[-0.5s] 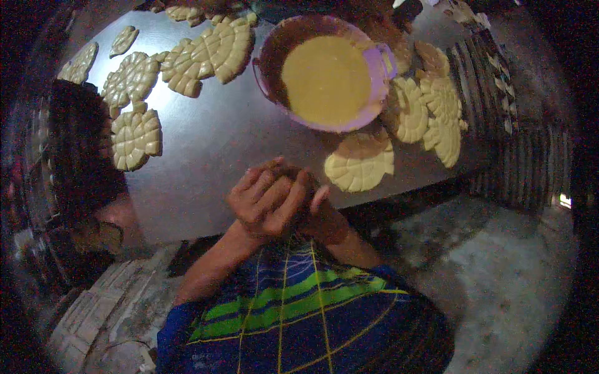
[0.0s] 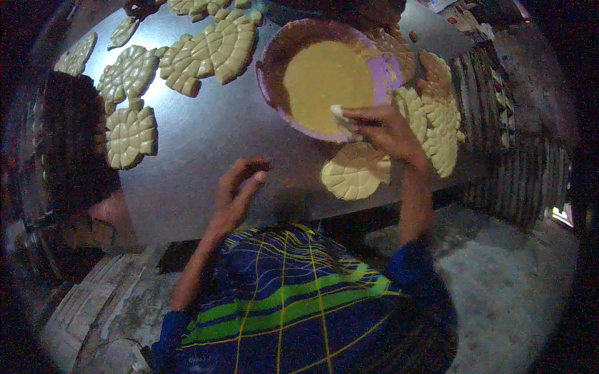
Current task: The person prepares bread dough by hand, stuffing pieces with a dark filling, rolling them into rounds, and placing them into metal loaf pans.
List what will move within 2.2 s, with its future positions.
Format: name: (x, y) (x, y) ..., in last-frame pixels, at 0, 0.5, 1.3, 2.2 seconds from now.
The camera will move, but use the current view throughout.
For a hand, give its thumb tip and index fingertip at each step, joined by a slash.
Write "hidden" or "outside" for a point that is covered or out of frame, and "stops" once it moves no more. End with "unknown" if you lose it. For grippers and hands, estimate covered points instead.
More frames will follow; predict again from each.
small pale dough piece: (340, 116) (333, 131) (265, 160) (201, 184)
left hand: (265, 176)/(266, 161) (239, 185)/(243, 180) (236, 157)/(261, 157) (192, 174)/(209, 167)
right hand: (351, 134)/(341, 120) (341, 131)/(330, 126) (288, 173)/(284, 151) (209, 197)/(193, 182)

